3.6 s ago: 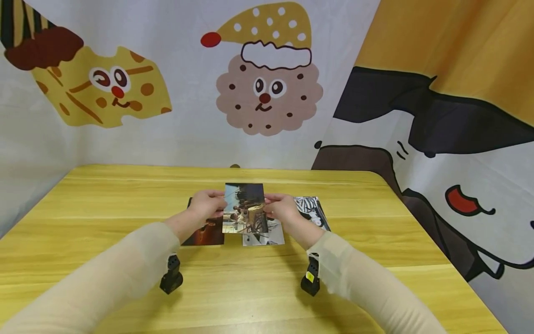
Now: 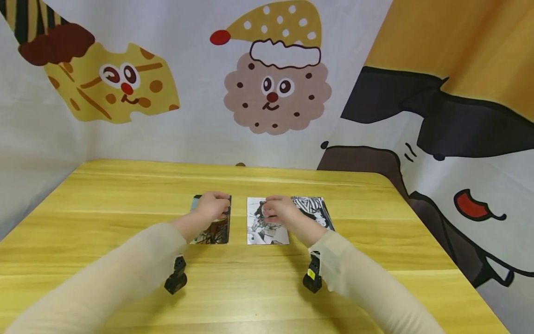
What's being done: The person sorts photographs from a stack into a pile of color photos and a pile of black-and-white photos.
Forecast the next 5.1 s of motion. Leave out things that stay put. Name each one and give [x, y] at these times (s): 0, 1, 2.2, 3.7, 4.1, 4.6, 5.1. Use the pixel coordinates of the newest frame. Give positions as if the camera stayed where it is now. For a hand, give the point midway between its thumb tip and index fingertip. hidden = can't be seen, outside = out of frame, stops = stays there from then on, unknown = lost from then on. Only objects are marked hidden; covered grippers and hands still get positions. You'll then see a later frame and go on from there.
black-and-white portrait photo of a woman: [267, 220] [267, 220] [268, 215] [281, 207] [288, 207] [298, 208] [308, 207]
left hand: [229, 200] [246, 209] [248, 204] [262, 199] [269, 199] [279, 200] [289, 200]
right hand: [266, 202] [289, 207] [292, 202] [298, 200] [305, 201] [315, 202] [323, 202]

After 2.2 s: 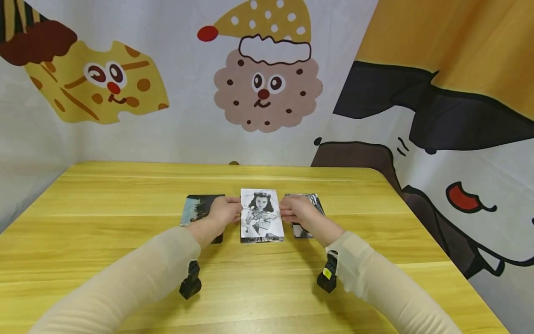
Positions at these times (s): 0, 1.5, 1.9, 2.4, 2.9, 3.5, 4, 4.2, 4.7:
black-and-white portrait photo of a woman: [261, 213] [274, 205] [281, 205] [292, 206] [301, 205] [309, 207] [312, 212] [311, 216] [308, 215]
left hand: [241, 203] [256, 197] [262, 198] [272, 198] [283, 198] [291, 204] [297, 206] [293, 203] [267, 193]
right hand: [285, 200] [292, 198] [298, 198] [309, 199] [317, 199] [325, 203] [331, 207] [331, 207] [312, 200]

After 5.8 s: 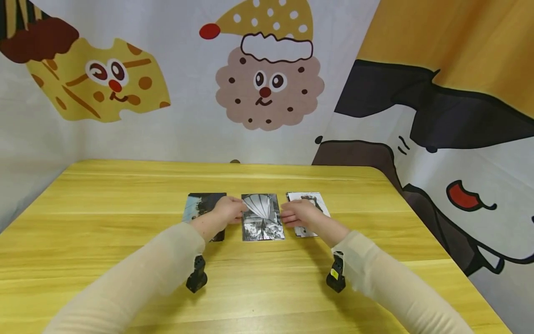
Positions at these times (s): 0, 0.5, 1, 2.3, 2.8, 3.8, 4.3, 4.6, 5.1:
black-and-white photo with a fan shape: [262, 216] [262, 216] [262, 215] [261, 212] [263, 206] [276, 203] [291, 202] [300, 202] [309, 204]
left hand: [246, 205] [247, 204] [246, 204] [245, 202] [246, 197] [258, 196] [272, 195] [282, 195] [290, 199]
right hand: [285, 205] [285, 205] [286, 203] [284, 203] [282, 202] [293, 198] [309, 197] [317, 199] [325, 200]

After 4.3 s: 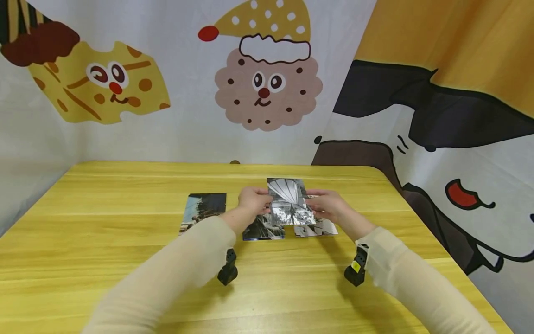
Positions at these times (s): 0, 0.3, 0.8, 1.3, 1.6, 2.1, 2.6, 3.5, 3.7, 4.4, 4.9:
black-and-white photo with a fan shape: [290, 201] [300, 202] [309, 206] [312, 210] [313, 212] [306, 219] stops
black-and-white photo of a couple: [262, 221] [262, 221] [262, 221] [262, 221] [262, 221] [262, 221] [262, 221] [258, 217] [259, 217] [262, 211] [269, 209]
left hand: [271, 194] [281, 195] [289, 198] [293, 201] [294, 203] [277, 193] [250, 190] [242, 199] [242, 200] [245, 199] [251, 198]
right hand: [308, 197] [316, 198] [324, 200] [330, 203] [332, 205] [328, 204] [309, 198] [284, 205] [283, 205] [283, 204] [287, 201]

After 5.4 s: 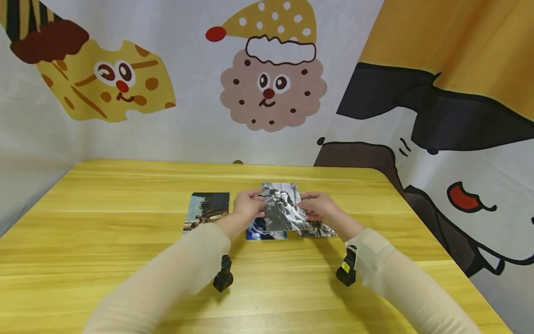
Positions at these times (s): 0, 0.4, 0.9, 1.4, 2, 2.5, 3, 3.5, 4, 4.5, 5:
black-and-white photo of a couple: [285, 207] [294, 206] [308, 206] [315, 210] [316, 214] stops
blue and purple color photo: [263, 226] [263, 226] [263, 226] [263, 226] [263, 226] [263, 226] [263, 226] [263, 226] [263, 214] [264, 211] [268, 200]
left hand: [264, 196] [276, 198] [288, 199] [296, 203] [298, 204] [280, 197] [256, 195] [248, 203] [249, 204] [249, 200] [252, 197]
right hand: [300, 201] [309, 202] [321, 204] [330, 207] [334, 207] [325, 204] [302, 202] [287, 203] [285, 205] [284, 204] [287, 200]

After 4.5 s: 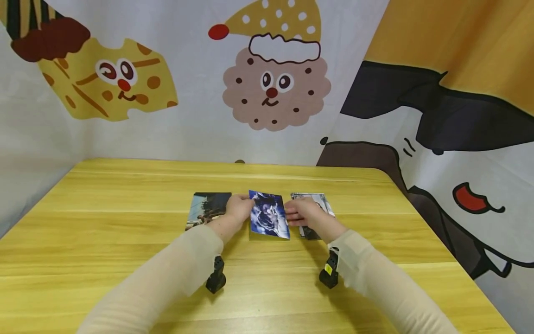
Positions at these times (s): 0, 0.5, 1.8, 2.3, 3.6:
blue and purple color photo: [269, 214] [271, 206] [256, 203] [242, 203] [212, 213]
left hand: [251, 200] [255, 197] [237, 194] [224, 194] [194, 202]
right hand: [287, 205] [289, 200] [275, 196] [262, 197] [234, 207]

